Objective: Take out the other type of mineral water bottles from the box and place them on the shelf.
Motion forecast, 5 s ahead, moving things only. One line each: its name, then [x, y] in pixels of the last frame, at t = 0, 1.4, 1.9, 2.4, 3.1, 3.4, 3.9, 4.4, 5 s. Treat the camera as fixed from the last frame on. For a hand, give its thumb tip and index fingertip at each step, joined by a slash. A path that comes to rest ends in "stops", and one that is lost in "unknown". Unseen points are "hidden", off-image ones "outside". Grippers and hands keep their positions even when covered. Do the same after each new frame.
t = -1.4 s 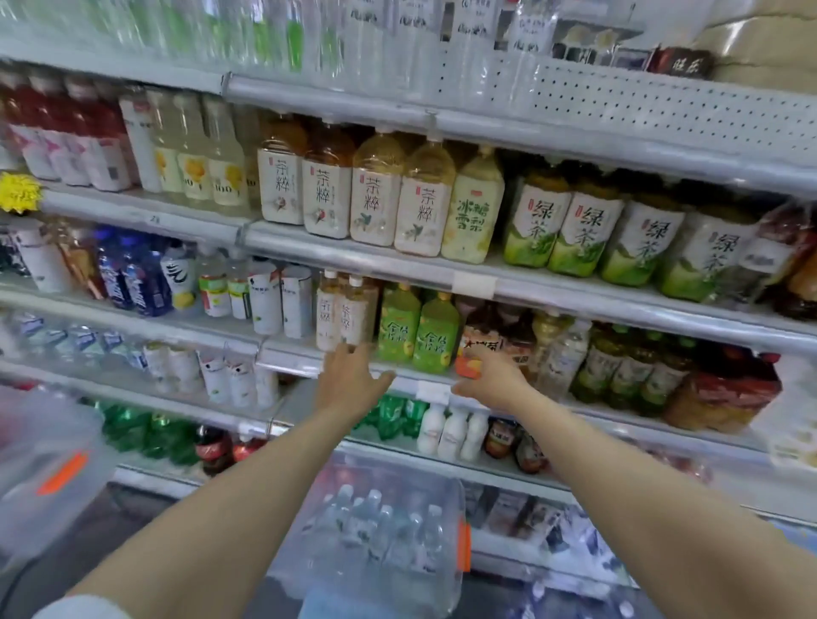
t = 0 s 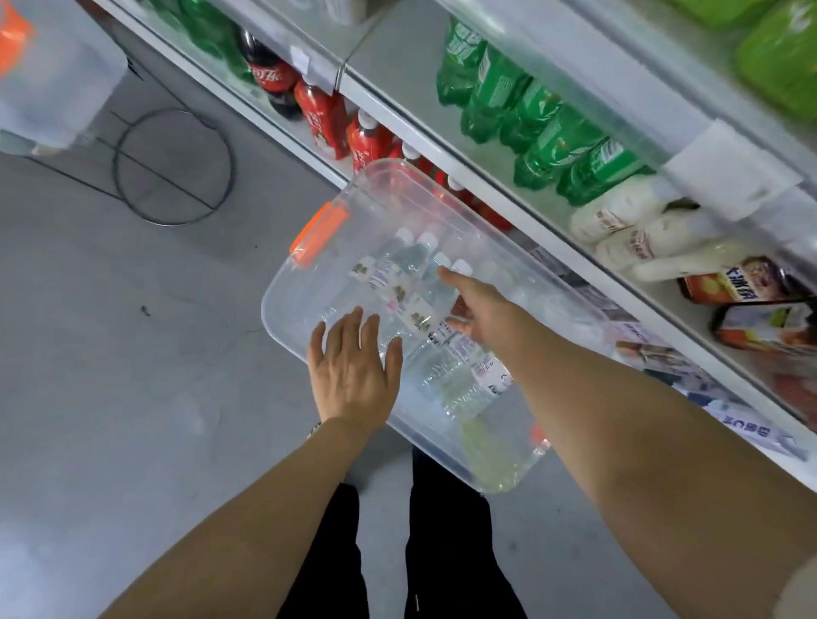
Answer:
clear water bottle with white label: [430, 304] [426, 316] [453, 335] [793, 384] hidden hidden hidden hidden hidden
left hand: [390, 337]/[369, 324] [391, 338]/[368, 321] [394, 336]/[385, 296] unknown
right hand: [434, 270]/[443, 289] [415, 279]/[450, 284] [458, 272]/[499, 274] unknown

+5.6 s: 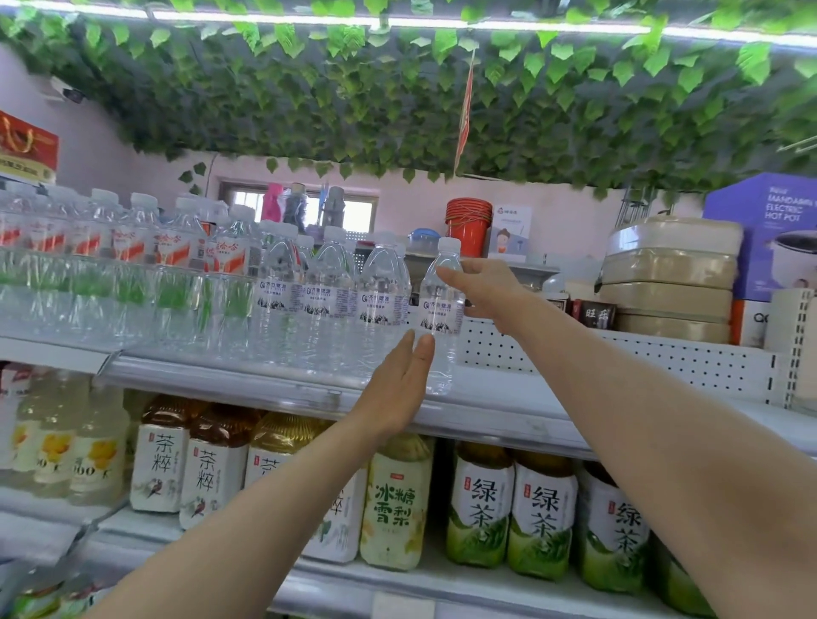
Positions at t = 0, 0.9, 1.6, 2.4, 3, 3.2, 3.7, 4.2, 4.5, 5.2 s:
clear water bottle with white label: hidden hidden hidden outside outside outside outside outside outside [547, 337]
left hand: [430, 332]/[416, 324] outside/[318, 579] outside outside outside outside outside outside outside [525, 352]/[522, 331]
right hand: [436, 268]/[445, 271] outside/[438, 552] outside outside outside outside outside outside outside [528, 272]/[548, 272]

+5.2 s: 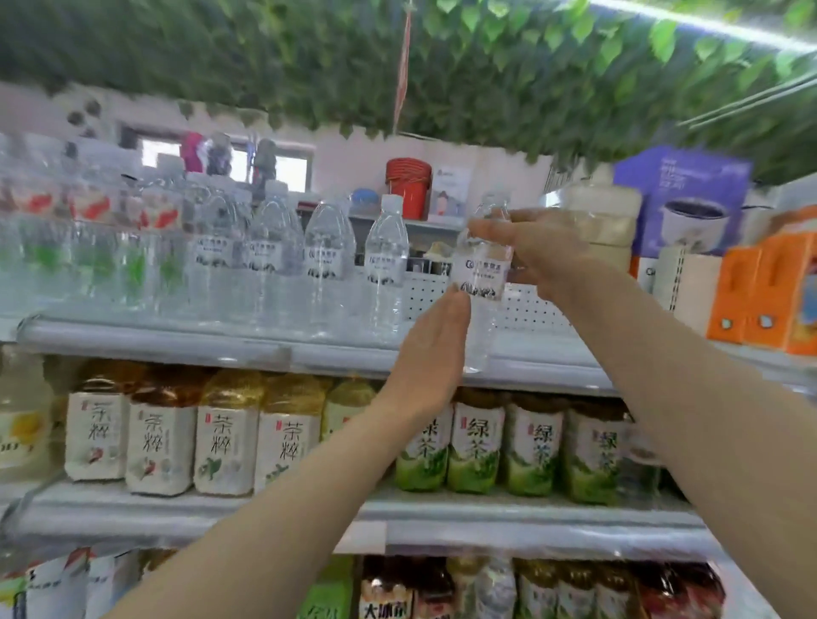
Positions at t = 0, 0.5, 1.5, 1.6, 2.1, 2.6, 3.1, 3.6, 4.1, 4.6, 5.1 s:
clear water bottle with white label: [480, 281] [440, 268] [423, 273] [423, 273] [432, 270] stops
left hand: [462, 293]/[460, 278] [453, 272]/[466, 279] [449, 263]/[421, 271] [449, 263]/[424, 270] [395, 238]/[377, 247] [318, 467]/[285, 423] outside outside outside outside outside
right hand: [465, 226]/[482, 226] [435, 239]/[444, 237] [417, 238]/[429, 239] [420, 237]/[431, 237] [428, 234]/[457, 225] [375, 460]/[404, 387] outside outside outside outside outside

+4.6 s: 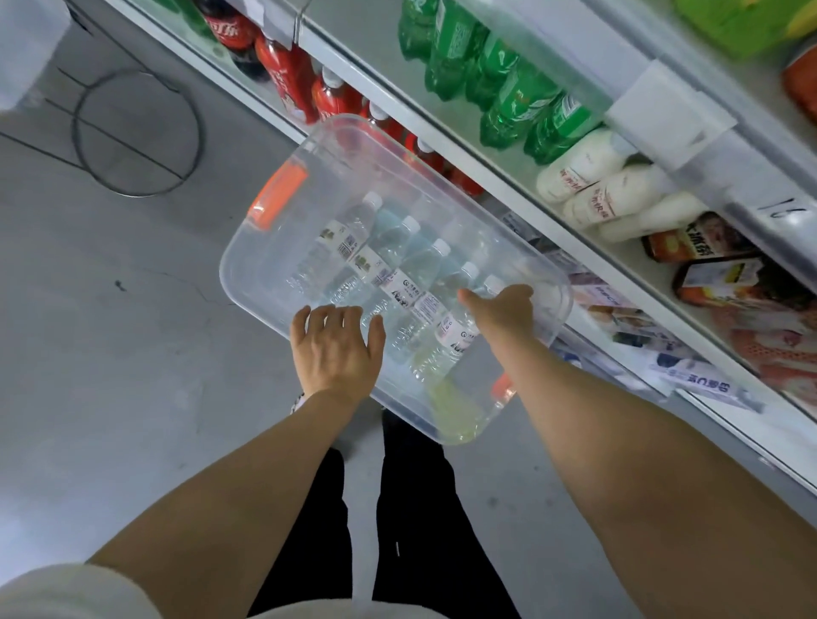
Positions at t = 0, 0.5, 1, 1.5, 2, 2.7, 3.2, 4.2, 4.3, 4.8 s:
clear water bottle with white label: [453, 332] [450, 333] [443, 335] [465, 354] hidden hidden hidden hidden hidden hidden
right hand: [459, 290]/[508, 295] [458, 293]/[464, 293] [441, 297]/[449, 290] [480, 289]/[489, 285] unknown

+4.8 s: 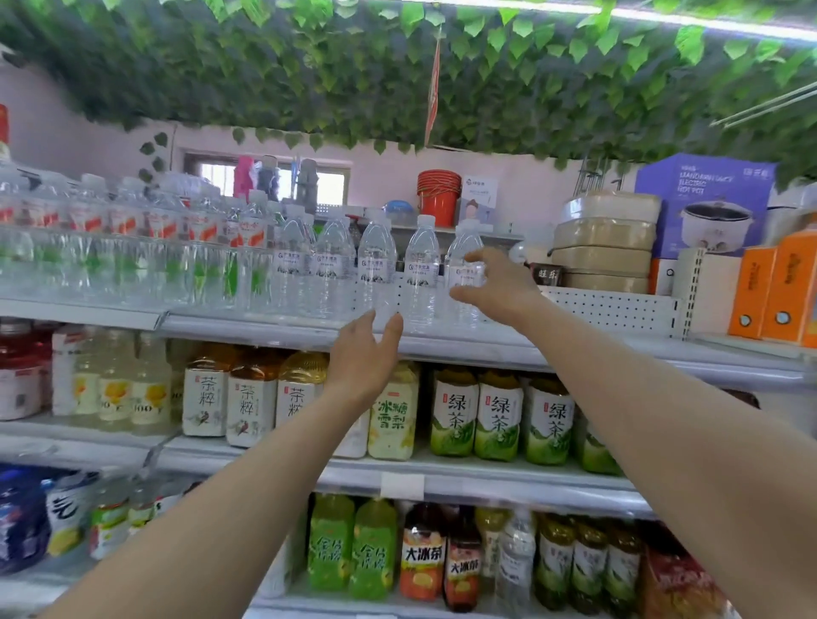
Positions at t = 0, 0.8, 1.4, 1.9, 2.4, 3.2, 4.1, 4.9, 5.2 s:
clear water bottle with white label: outside outside outside outside outside [419, 584] [546, 255] [509, 275] [507, 277]
left hand: [397, 314]/[372, 308] outside outside outside outside [358, 561]/[353, 543] [543, 271]/[523, 266] [523, 278]/[493, 282] [522, 284]/[492, 284]
right hand: [449, 289]/[466, 258] outside outside outside outside [415, 541]/[430, 510] [539, 221]/[544, 205] [499, 261]/[495, 247] [500, 260]/[494, 249]

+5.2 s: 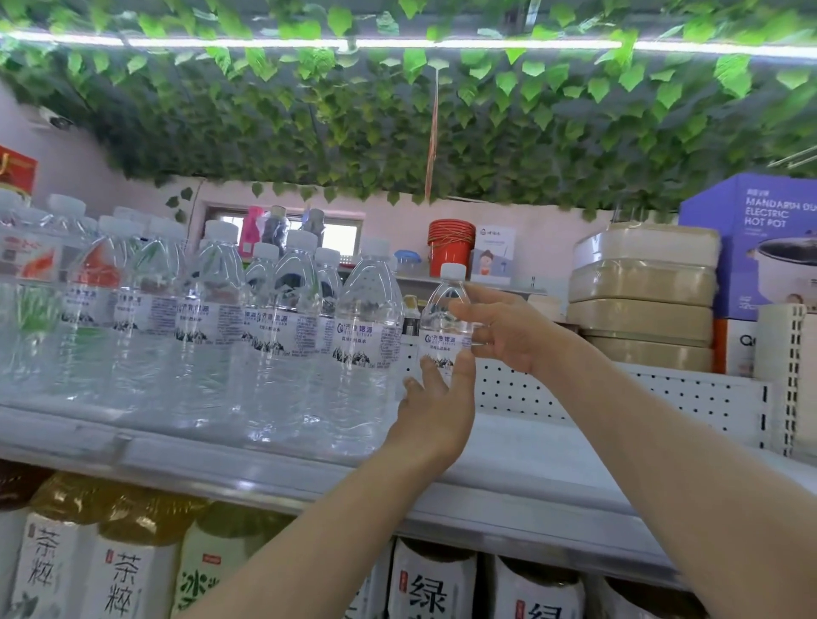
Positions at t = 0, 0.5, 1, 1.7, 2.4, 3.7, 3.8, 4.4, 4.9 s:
left hand: [468, 353]/[431, 351] [472, 358]/[424, 354] [462, 354]/[440, 353] outside/[24, 374] outside unknown
right hand: [444, 310]/[439, 292] [443, 309]/[436, 293] [446, 306]/[464, 299] [207, 415]/[292, 337] outside outside outside outside outside

